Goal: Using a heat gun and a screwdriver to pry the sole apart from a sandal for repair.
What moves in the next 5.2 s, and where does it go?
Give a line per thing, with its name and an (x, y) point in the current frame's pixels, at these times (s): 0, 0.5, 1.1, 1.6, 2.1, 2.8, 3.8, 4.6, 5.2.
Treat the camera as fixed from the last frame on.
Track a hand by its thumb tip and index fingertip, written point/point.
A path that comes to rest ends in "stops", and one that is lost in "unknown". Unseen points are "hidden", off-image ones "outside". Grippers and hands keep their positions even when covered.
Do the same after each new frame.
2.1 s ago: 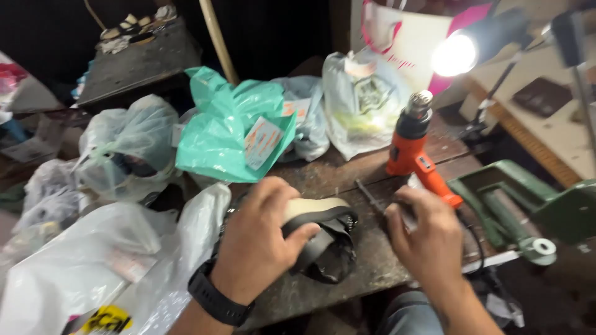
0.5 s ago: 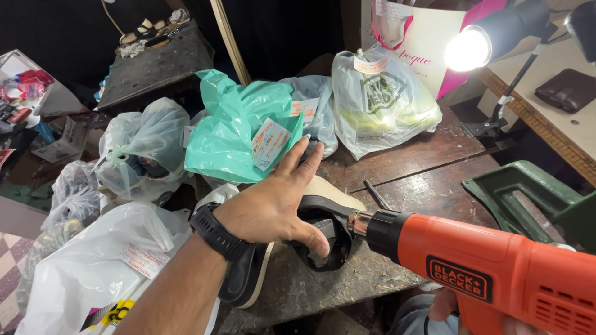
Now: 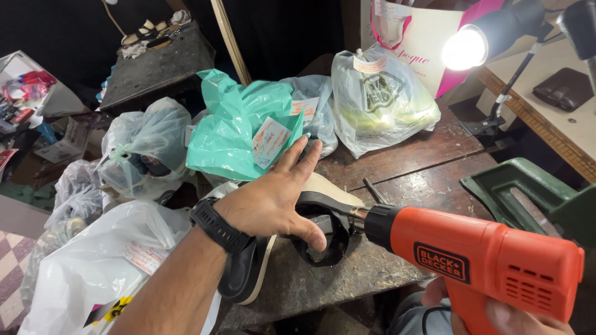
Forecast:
black studded sandal with cream sole: (326, 212) (327, 212) (328, 213) (327, 218) (326, 219) (334, 211) (336, 194) (370, 205) (374, 193)
orange heat gun: hidden (471, 250) (468, 253) (446, 171) (426, 150) stops
screwdriver with black and orange handle: (375, 193) (375, 193) (375, 193) (375, 193) (375, 193) (375, 193) (421, 241) (414, 230) (424, 219)
left hand: (325, 253)/(318, 141) (322, 250)/(315, 140) (321, 250)/(315, 140) (324, 249)/(312, 149) (331, 257)/(297, 153) (331, 214)/(315, 156) (321, 200)/(321, 153) (361, 222)/(370, 164) (362, 218)/(362, 193)

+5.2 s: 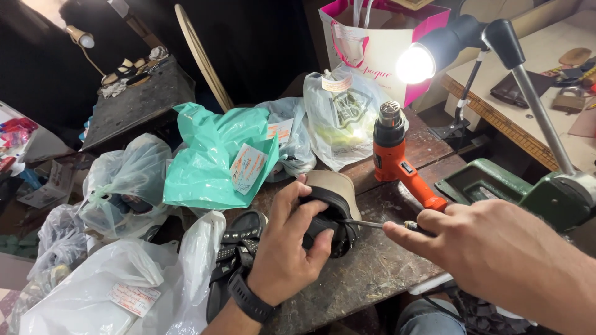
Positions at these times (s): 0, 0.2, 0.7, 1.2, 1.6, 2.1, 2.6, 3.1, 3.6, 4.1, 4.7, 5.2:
black studded sandal with cream sole: (335, 207) (335, 201) (326, 195) (321, 195) (321, 192) (323, 198) (322, 209) (312, 211) stops
screwdriver with black and orange handle: (386, 226) (383, 224) (373, 236) (364, 233) (355, 239) (354, 237) (365, 225) (337, 244) (346, 225) (349, 221) (349, 232) (335, 246)
left hand: (327, 232)/(325, 208) (327, 225)/(321, 197) (309, 204)/(307, 184) (308, 202)/(302, 183) (318, 207)/(317, 197) (317, 225)/(327, 201) (311, 225)/(328, 180) (302, 201)/(299, 177) (313, 209)/(313, 181) (309, 230)/(314, 174) (313, 211)/(306, 164) (311, 206)/(294, 176)
right hand: (450, 242)/(386, 224) (454, 254)/(390, 228) (406, 272)/(380, 235) (387, 266)/(371, 237) (373, 276)/(361, 243) (375, 279)/(355, 242) (402, 248)/(368, 226) (356, 286)/(345, 250) (395, 247)/(353, 227) (401, 233)/(348, 221) (363, 252)/(332, 228) (349, 280)/(330, 240)

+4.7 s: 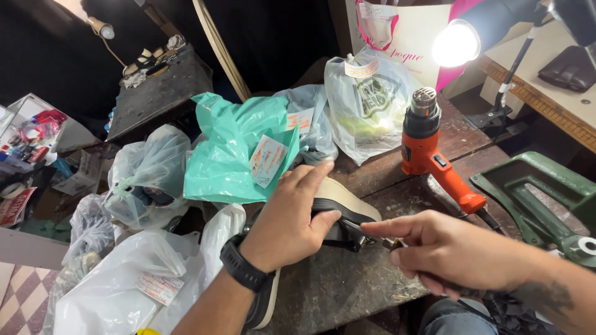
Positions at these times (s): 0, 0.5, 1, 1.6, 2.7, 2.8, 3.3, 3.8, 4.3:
black studded sandal with cream sole: (340, 208) (340, 211) (335, 221) (336, 216) (336, 218) (338, 216) (337, 219) (343, 223) (363, 237)
screwdriver with black and orange handle: (382, 240) (364, 250) (385, 198) (412, 244) stops
black sandal strap: hidden hidden (328, 238) (331, 237) (336, 228) (336, 225) (340, 234) (347, 234) (364, 247)
left hand: (338, 211)/(330, 159) (335, 205)/(317, 172) (329, 217)/(311, 192) (330, 211)/(325, 195) (342, 186)/(333, 190) (345, 183)/(334, 191) (344, 178)/(334, 189) (356, 189)/(342, 189) (373, 194)/(347, 195)
right hand: (393, 257)/(357, 228) (375, 283)/(354, 239) (391, 236)/(383, 206) (335, 241)/(341, 219) (335, 245)/(342, 202) (334, 247)/(344, 201) (363, 232)/(347, 213) (367, 232)/(355, 213) (362, 213)/(353, 221)

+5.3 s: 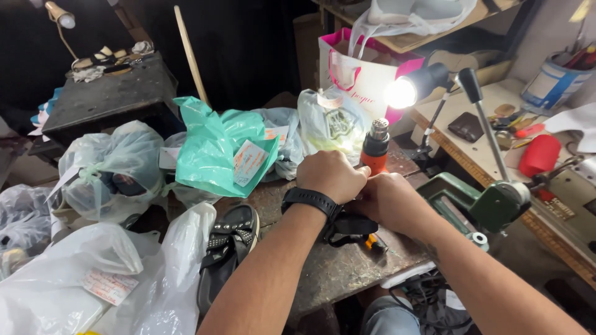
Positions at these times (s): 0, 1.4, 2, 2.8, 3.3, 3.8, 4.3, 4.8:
black studded sandal with cream sole: (346, 219) (333, 222) (331, 219) (328, 220) (335, 216) (323, 223) (328, 220) (323, 239)
black sandal strap: (354, 226) (341, 232) (336, 227) (332, 231) (339, 226) (331, 236) (330, 230) (321, 248)
left hand: (364, 169)/(342, 175) (353, 171)/(337, 168) (357, 168)/(338, 162) (353, 171)/(341, 161) (356, 169)/(338, 163) (349, 173)/(340, 160) (346, 175)/(337, 160) (338, 198)/(338, 198)
right hand: (346, 207)/(359, 206) (335, 208)/(335, 202) (332, 203)/(335, 198) (339, 207)/(342, 204) (341, 204)/(352, 199) (333, 215)/(338, 212) (336, 213)/(349, 196) (337, 227)/(341, 226)

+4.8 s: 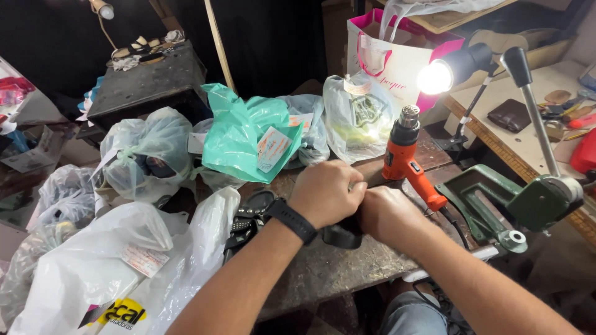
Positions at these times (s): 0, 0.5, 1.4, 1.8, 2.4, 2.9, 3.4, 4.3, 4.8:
black studded sandal with cream sole: (345, 228) (346, 235) (343, 216) (341, 212) (346, 200) (359, 189) (350, 227) (328, 317) outside
black sandal strap: (342, 236) (342, 247) (343, 225) (336, 225) (341, 200) (360, 184) (376, 196) (348, 314) outside
left hand: (361, 187)/(361, 186) (354, 208)/(351, 196) (361, 185)/(354, 178) (363, 176)/(353, 181) (349, 169)/(341, 173) (376, 146)/(363, 160) (367, 183)/(363, 158) (336, 253)/(346, 251) (346, 282)/(346, 285)
right hand: (359, 216)/(364, 216) (361, 226)/(370, 225) (355, 204)/(346, 204) (364, 217)/(345, 205) (386, 189)/(380, 180) (339, 204)/(371, 161) (358, 215)/(373, 167) outside/(337, 292) outside/(353, 329)

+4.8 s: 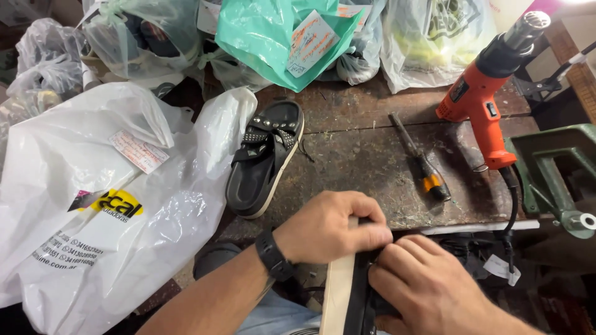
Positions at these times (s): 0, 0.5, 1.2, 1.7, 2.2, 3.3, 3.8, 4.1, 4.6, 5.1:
black studded sandal with cream sole: (350, 284) (351, 289) (350, 292) (354, 284) (360, 276) (340, 218) (332, 215) (336, 191) (322, 189) (334, 194)
black sandal strap: (382, 302) (382, 310) (391, 314) hidden hidden hidden hidden hidden (376, 237) (452, 222)
left hand: (387, 233)/(382, 235) (378, 240)/(373, 237) (366, 240)/(360, 237) (385, 228)/(386, 225) (375, 251)/(370, 218) (331, 285)/(340, 276) (357, 273)/(308, 185) (320, 224)/(303, 144) (284, 204)/(298, 144) (314, 207)/(308, 140)
right hand: (369, 307)/(378, 282) (370, 319)/(372, 282) (411, 308)/(394, 307) (398, 313)/(376, 295) (368, 328)/(377, 285) (363, 252)/(371, 179) (350, 248)/(341, 213) (416, 200)/(402, 168) (392, 255)/(373, 227) (490, 242)/(476, 202)

